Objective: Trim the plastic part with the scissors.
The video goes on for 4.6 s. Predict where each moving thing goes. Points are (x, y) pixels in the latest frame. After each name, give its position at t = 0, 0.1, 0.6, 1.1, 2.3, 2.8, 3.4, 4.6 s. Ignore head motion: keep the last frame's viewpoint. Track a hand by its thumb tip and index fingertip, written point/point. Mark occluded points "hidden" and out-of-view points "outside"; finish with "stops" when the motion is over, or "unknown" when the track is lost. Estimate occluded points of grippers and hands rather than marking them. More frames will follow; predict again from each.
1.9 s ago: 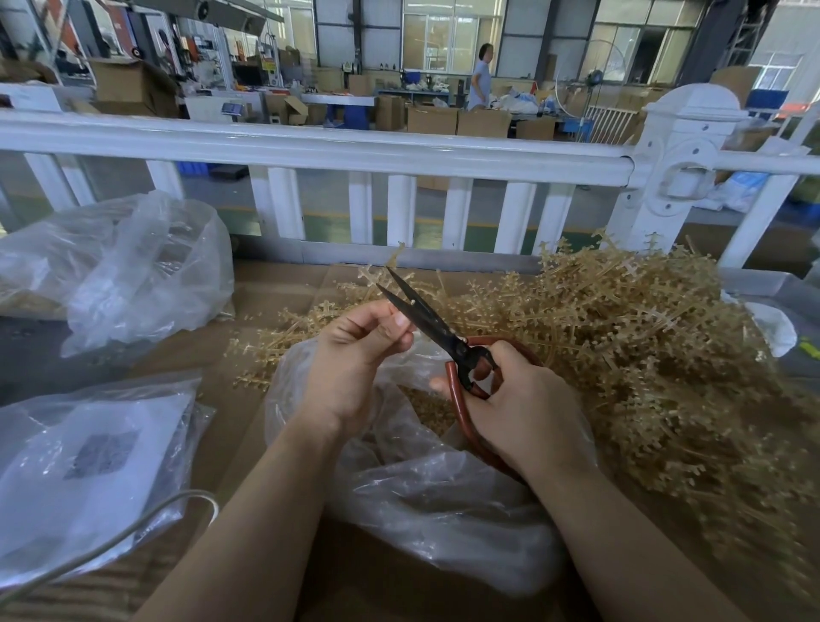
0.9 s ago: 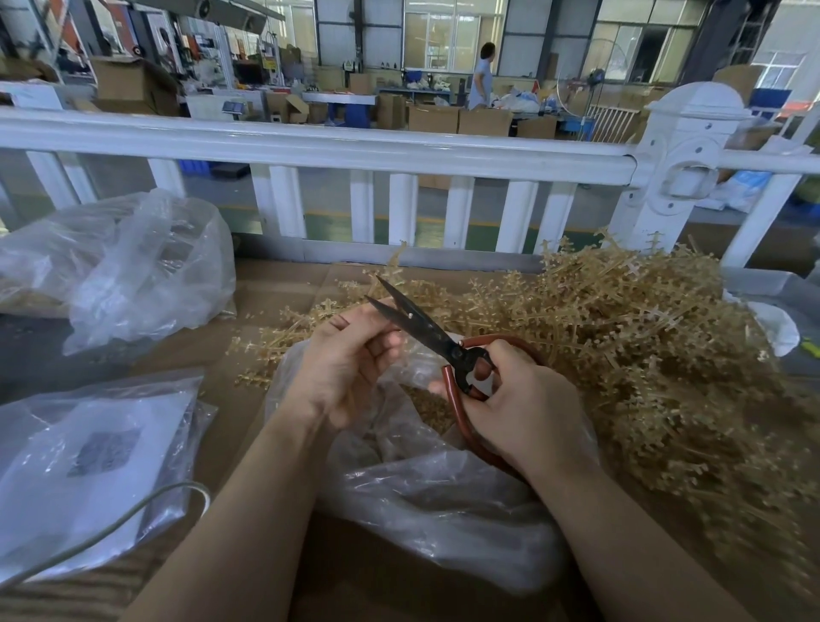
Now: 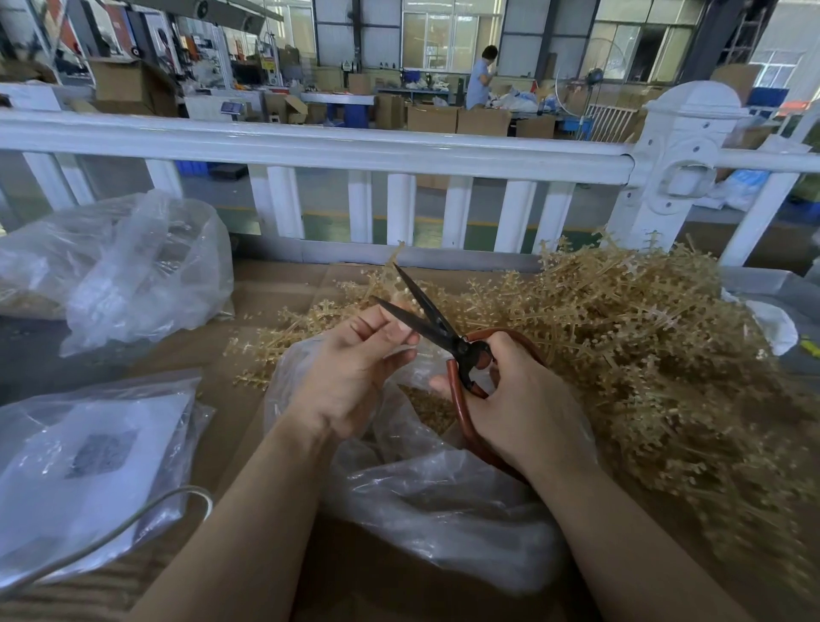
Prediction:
golden plastic sprig: (402, 308) (403, 309) (406, 310) (406, 310) (413, 317) (418, 323) (416, 328) (424, 340)
left hand: (417, 325)/(414, 331) (412, 331)/(419, 330) (416, 330)/(420, 328) (420, 327)/(420, 327) (413, 331)/(429, 328) (416, 336)/(427, 335) (418, 335)/(426, 318) (422, 340)/(441, 325)

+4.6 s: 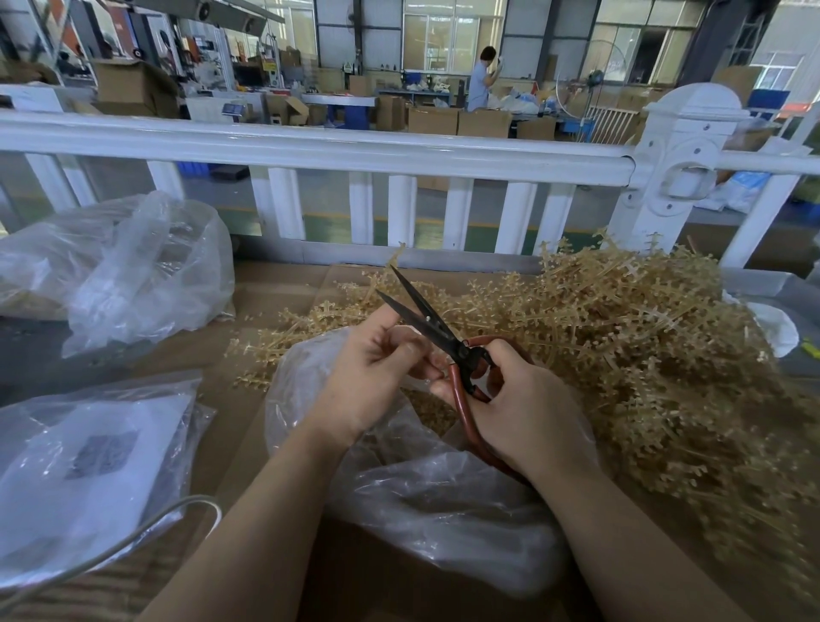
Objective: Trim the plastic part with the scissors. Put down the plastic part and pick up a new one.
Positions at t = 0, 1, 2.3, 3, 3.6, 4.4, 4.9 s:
red-handled scissors: (463, 354) (474, 345) (481, 342) (544, 326) (549, 321) (541, 322) (525, 321)
golden plastic sprig: (425, 341) (331, 260) (227, 294) stops
golden plastic sprig: hidden hidden hidden (482, 323) (475, 338) (428, 314) (421, 326)
left hand: (423, 342)/(442, 327) (299, 280)/(292, 272) (345, 272)/(349, 264) (486, 389)/(489, 372) (413, 297)/(443, 374) (427, 321)/(420, 303) (440, 342)/(443, 333)
right hand: (440, 384)/(474, 373) (445, 367)/(478, 364) (453, 362)/(477, 361) (496, 342)/(496, 348) (493, 344)/(494, 335) (488, 343)/(490, 329) (473, 351)/(482, 304)

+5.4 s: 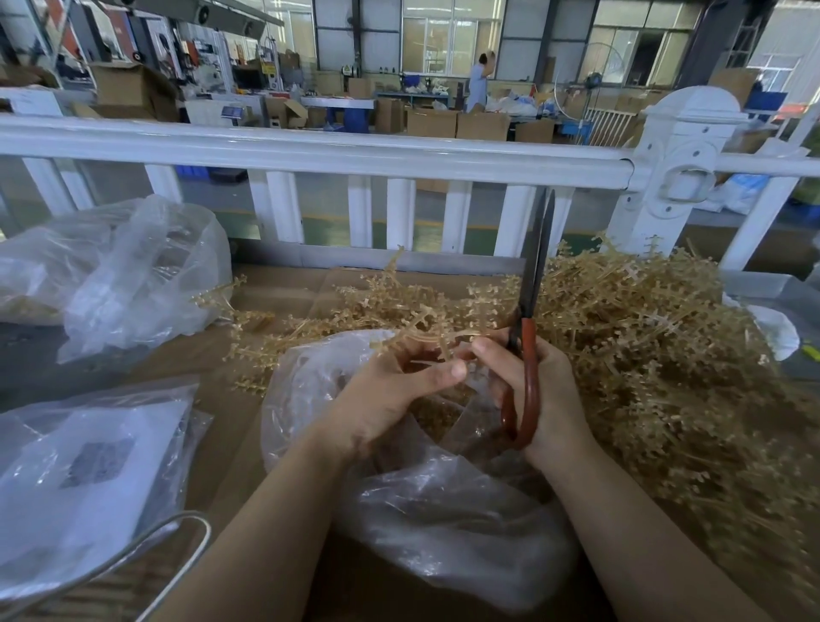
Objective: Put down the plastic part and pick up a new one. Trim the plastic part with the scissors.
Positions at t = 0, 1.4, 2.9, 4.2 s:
red-handled scissors: (525, 324) (503, 330) (462, 354) (466, 353)
golden plastic sprig: (442, 327) (435, 319) (391, 295) (394, 294)
left hand: (469, 371)/(468, 357) (457, 361)/(464, 351) (413, 327)/(417, 331) (424, 332)/(431, 332)
right hand: (476, 345)/(469, 345) (454, 351)/(459, 353) (429, 388)/(464, 364) (437, 385)/(472, 371)

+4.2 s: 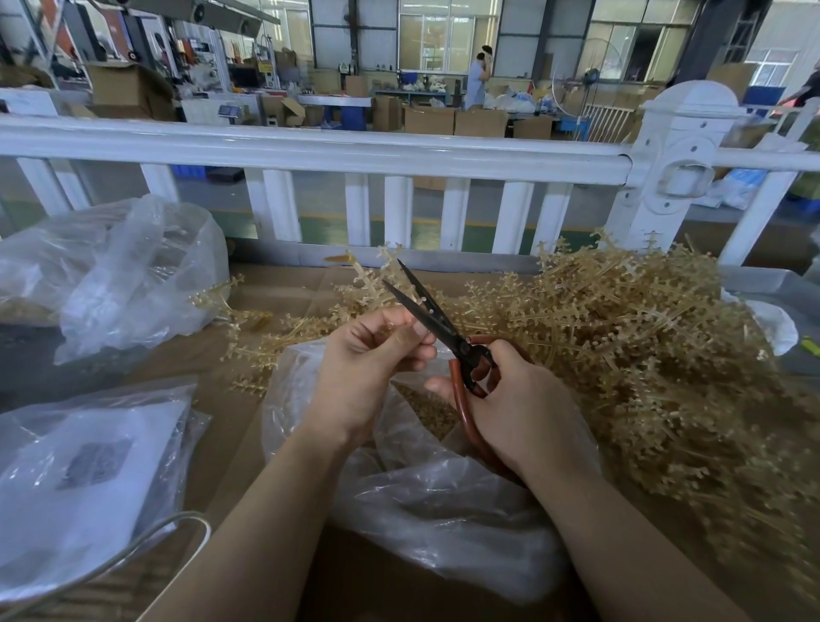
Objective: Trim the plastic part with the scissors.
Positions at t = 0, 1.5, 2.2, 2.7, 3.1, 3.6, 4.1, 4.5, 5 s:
red-handled scissors: (464, 351) (467, 351) (489, 337) (513, 323) (528, 321) (515, 322) (482, 335) (490, 332) (461, 355)
golden plastic sprig: (391, 292) (398, 293) (428, 293) (458, 321) (452, 324) (458, 307) (420, 364) (420, 365) (386, 355)
left hand: (422, 330)/(428, 330) (405, 306)/(393, 317) (426, 328)/(426, 317) (462, 368)/(478, 352) (451, 373)/(470, 362) (461, 342)/(406, 305) (453, 355)/(450, 339) (444, 351)/(445, 356) (416, 338)/(412, 356)
right hand: (435, 383)/(471, 369) (433, 373)/(477, 377) (459, 345)/(463, 363) (475, 341)/(479, 354) (504, 321)/(481, 354) (474, 342)/(473, 354) (446, 358)/(447, 359) (452, 355)/(456, 361) (428, 386)/(458, 365)

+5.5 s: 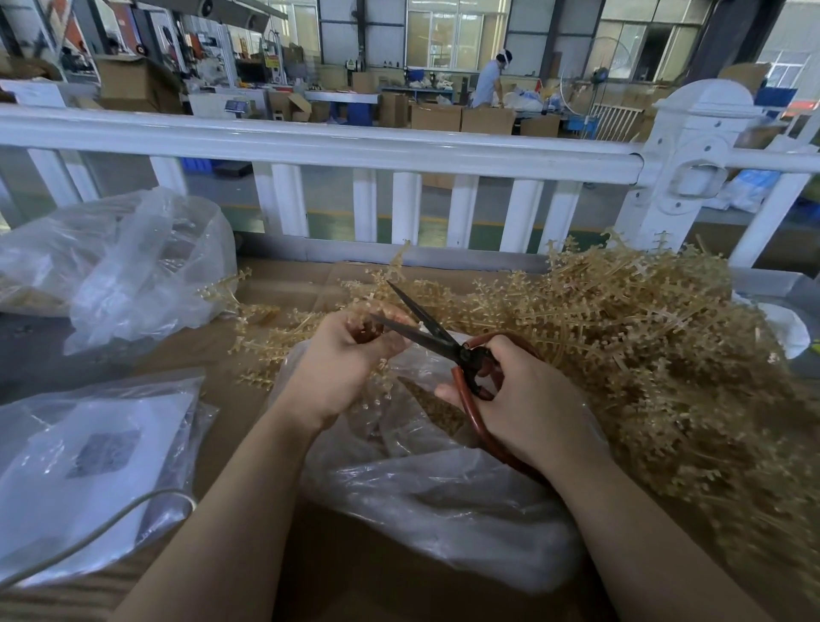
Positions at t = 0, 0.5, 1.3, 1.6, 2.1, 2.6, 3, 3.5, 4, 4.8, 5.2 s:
golden plastic sprig: (377, 346) (369, 345) (367, 344) (367, 346) (361, 349) (357, 347) (358, 346) (371, 348) (367, 342) (371, 345) (392, 364)
left hand: (408, 336)/(418, 329) (404, 335)/(416, 324) (407, 339)/(416, 331) (406, 339)/(414, 331) (401, 351)/(415, 337) (394, 352)/(408, 334) (397, 350)/(407, 337) (391, 322)/(393, 331) (391, 320)/(396, 322) (392, 328)/(395, 334) (412, 340)/(421, 335)

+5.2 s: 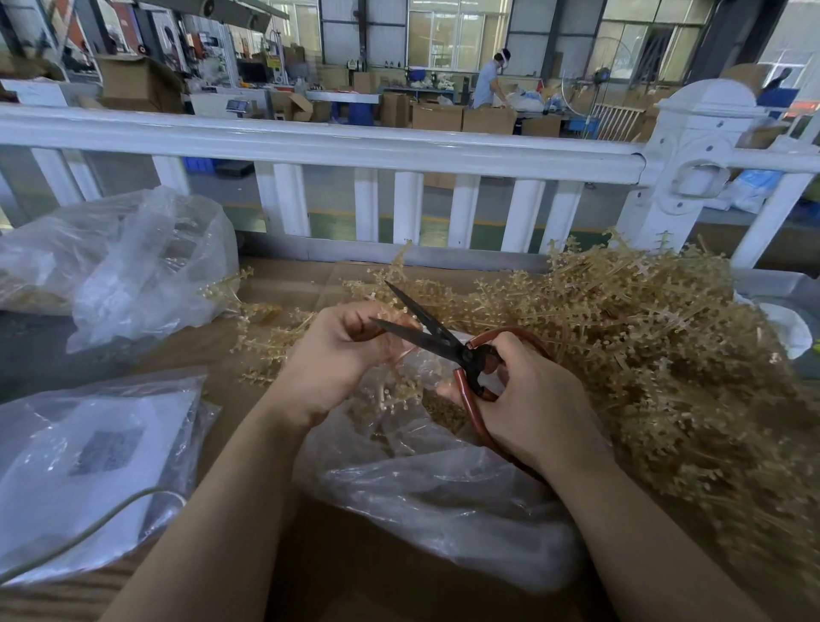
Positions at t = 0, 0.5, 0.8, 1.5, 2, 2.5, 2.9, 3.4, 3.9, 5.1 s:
red-handled scissors: (466, 357) (464, 359) (463, 359) (468, 356) (471, 354) (471, 353) (473, 351) (473, 351) (472, 351) (487, 340)
golden plastic sprig: (395, 362) (402, 366) (403, 371) (413, 364) (419, 369) (423, 370) (427, 370) (425, 375) (427, 378) (433, 379)
left hand: (415, 339)/(424, 333) (419, 344)/(429, 340) (423, 354)/(432, 350) (420, 328)/(432, 333) (427, 341)/(435, 337) (415, 326)/(424, 324) (424, 323)/(440, 321) (419, 333)/(426, 339) (424, 336)/(437, 340) (427, 328)/(431, 335)
right hand: (445, 384)/(475, 359) (450, 382)/(470, 361) (450, 378)/(467, 362) (453, 374)/(473, 362) (450, 376)/(480, 365) (464, 370)/(480, 365) (458, 367)/(480, 360) (455, 369)/(478, 359) (467, 371)/(485, 368) (455, 360)/(461, 367)

